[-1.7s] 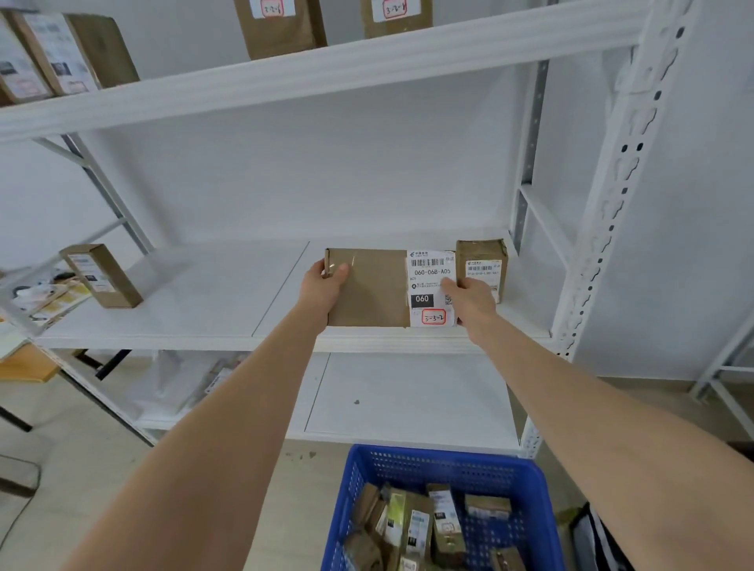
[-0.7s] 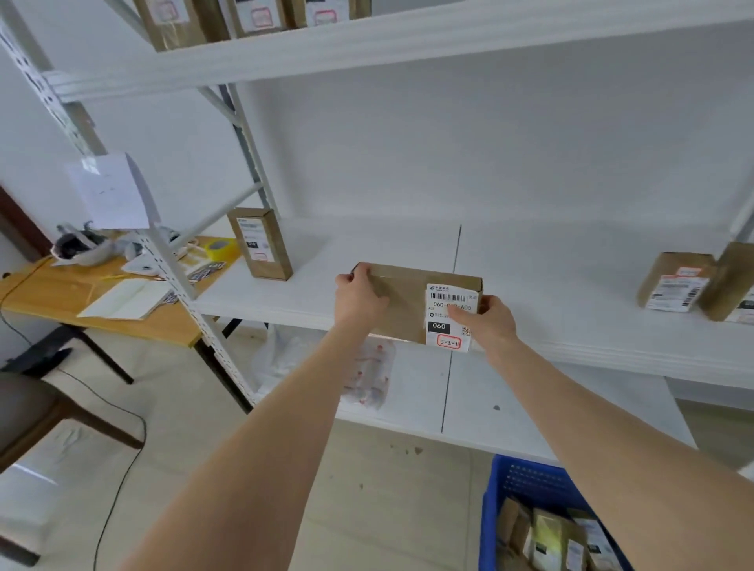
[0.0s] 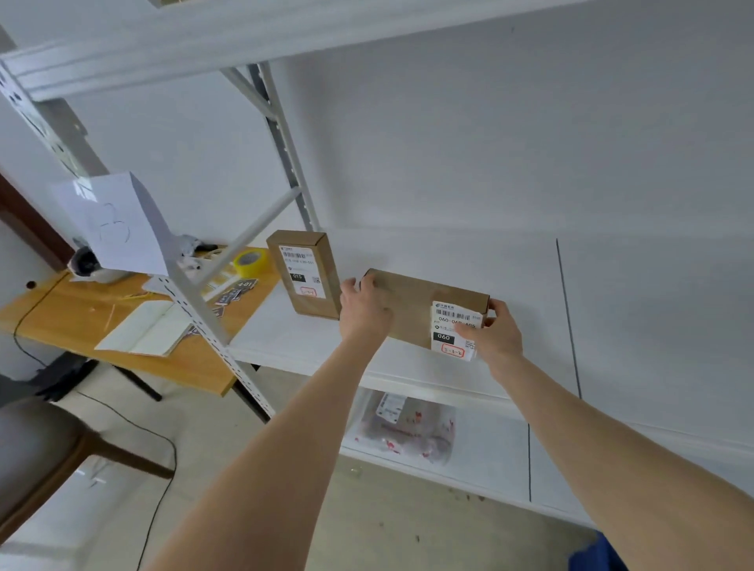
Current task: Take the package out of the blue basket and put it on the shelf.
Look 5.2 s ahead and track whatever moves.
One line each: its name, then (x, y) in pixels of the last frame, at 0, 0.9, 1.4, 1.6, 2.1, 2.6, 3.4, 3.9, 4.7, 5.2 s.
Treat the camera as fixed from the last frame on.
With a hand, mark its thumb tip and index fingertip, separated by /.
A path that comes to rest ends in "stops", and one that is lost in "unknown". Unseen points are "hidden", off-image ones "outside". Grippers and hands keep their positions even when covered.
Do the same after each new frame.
flat wide cardboard box labeled 060: (425, 312) (418, 309) (396, 310) (398, 310) (390, 302) (390, 301) (392, 285) stops
left hand: (377, 310)/(369, 276) (387, 290)/(402, 269) (371, 299)/(387, 278) (373, 305)/(389, 278) (365, 306)/(389, 275) (371, 296)/(390, 271) (372, 286)/(394, 256) (370, 287)/(393, 255) (431, 325)/(446, 304) (750, 554)/outside
right hand: (455, 327)/(477, 305) (446, 323)/(470, 303) (428, 322)/(447, 300) (430, 318)/(450, 297) (431, 317)/(437, 308) (415, 341)/(444, 318) (415, 321)/(445, 301) (413, 321)/(445, 299) (468, 352)/(493, 322) outside

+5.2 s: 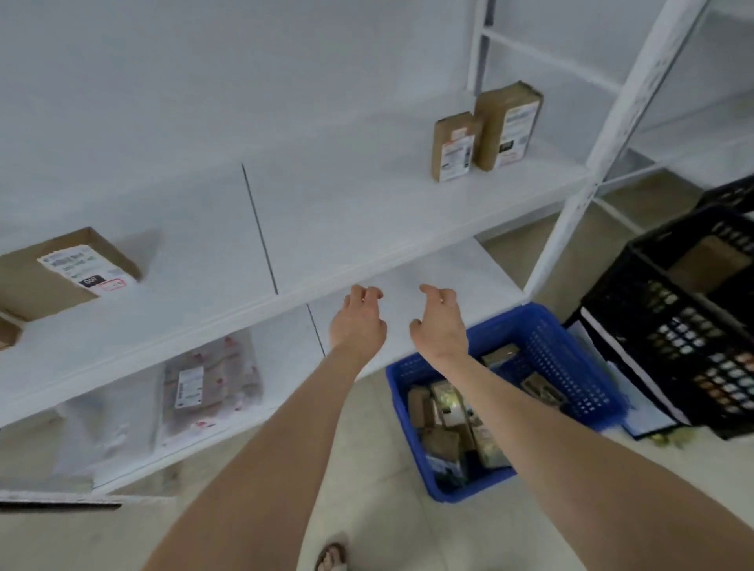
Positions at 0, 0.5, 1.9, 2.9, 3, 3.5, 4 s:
large yellow-taped box labeled 010: (451, 410) (451, 410) (475, 361) (494, 173) (493, 157) (457, 129) (417, 34)
left hand: (371, 319)/(376, 292) (467, 358)/(459, 339) (458, 342)/(437, 334) (471, 163)/(431, 165) (461, 150)/(426, 147) (403, 130)/(385, 122) (385, 11)/outside
right hand: (419, 319)/(424, 283) (515, 346)/(520, 321) (492, 355)/(505, 349) (521, 181)/(504, 205) (521, 165)/(502, 189) (490, 150)/(473, 164) (448, 101)/(440, 79)

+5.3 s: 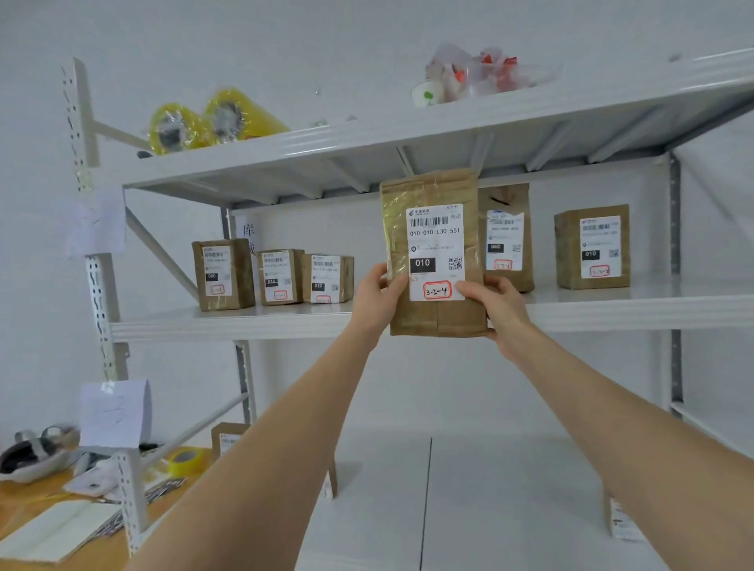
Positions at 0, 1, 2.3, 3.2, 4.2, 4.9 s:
large yellow-taped box labeled 010: (434, 253) (376, 250) stops
left hand: (406, 271)/(404, 269) (343, 263)/(354, 259) (368, 230)/(369, 193) (368, 232)/(372, 201) (371, 230)/(371, 198) (363, 252)/(368, 227)
right hand: (456, 283)/(475, 276) (401, 277)/(404, 260) (393, 285)/(375, 265) (391, 282)/(378, 270) (398, 282)/(380, 267) (400, 282)/(394, 263)

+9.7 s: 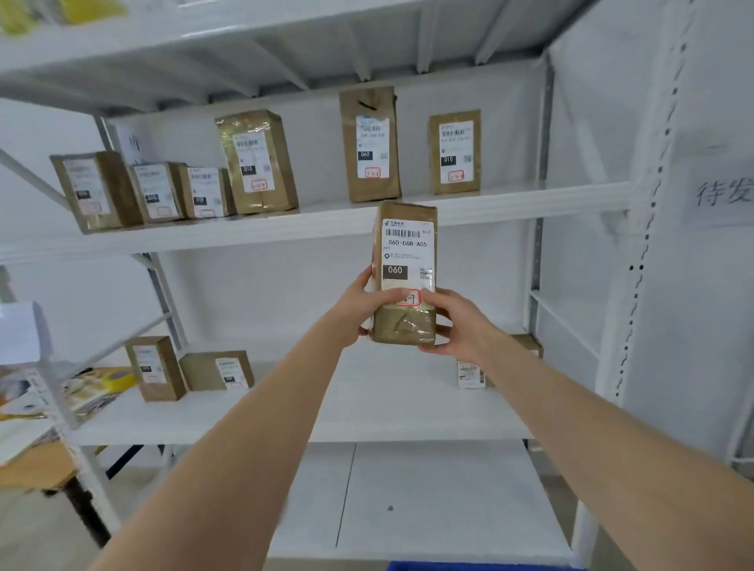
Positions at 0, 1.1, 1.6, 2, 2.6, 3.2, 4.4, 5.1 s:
tall narrow taped box labeled 060: (404, 273) (433, 145) (436, 129) (418, 147) stops
left hand: (411, 293)/(386, 267) (417, 155)/(419, 148) (420, 140)/(421, 125) (401, 154)/(403, 149) (407, 99)/(416, 67) (405, 118)/(419, 77) (397, 123)/(413, 81) (399, 133)/(413, 88)
right hand: (416, 294)/(418, 293) (451, 162)/(451, 159) (456, 149)/(450, 142) (436, 159)/(436, 144) (445, 170)/(428, 128) (445, 169)/(423, 134) (434, 169)/(420, 141) (433, 172)/(421, 145)

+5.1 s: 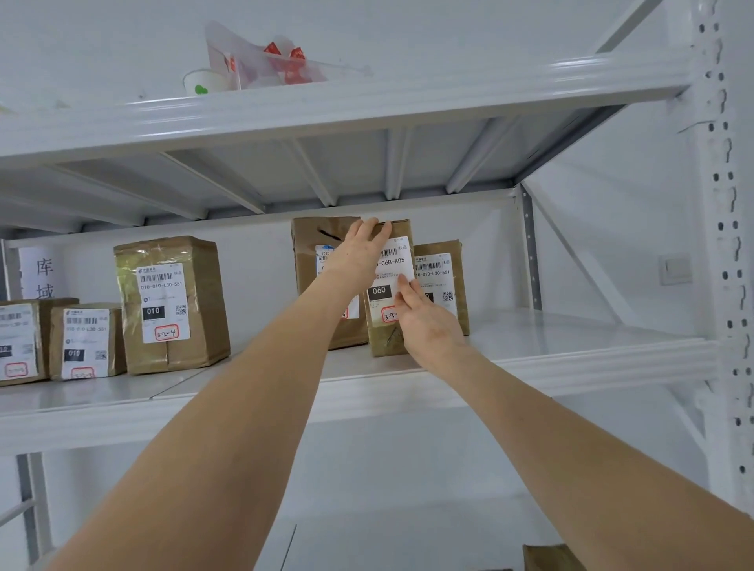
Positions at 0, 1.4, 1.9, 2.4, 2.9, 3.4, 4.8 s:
left hand: (366, 267)/(384, 214) (301, 341)/(314, 334) (307, 326)/(317, 317) (372, 365)/(379, 340) outside/(486, 558) outside outside
right hand: (415, 318)/(397, 282) (374, 329)/(363, 301) (387, 333)/(382, 309) (431, 374)/(419, 332) outside/(514, 559) outside outside

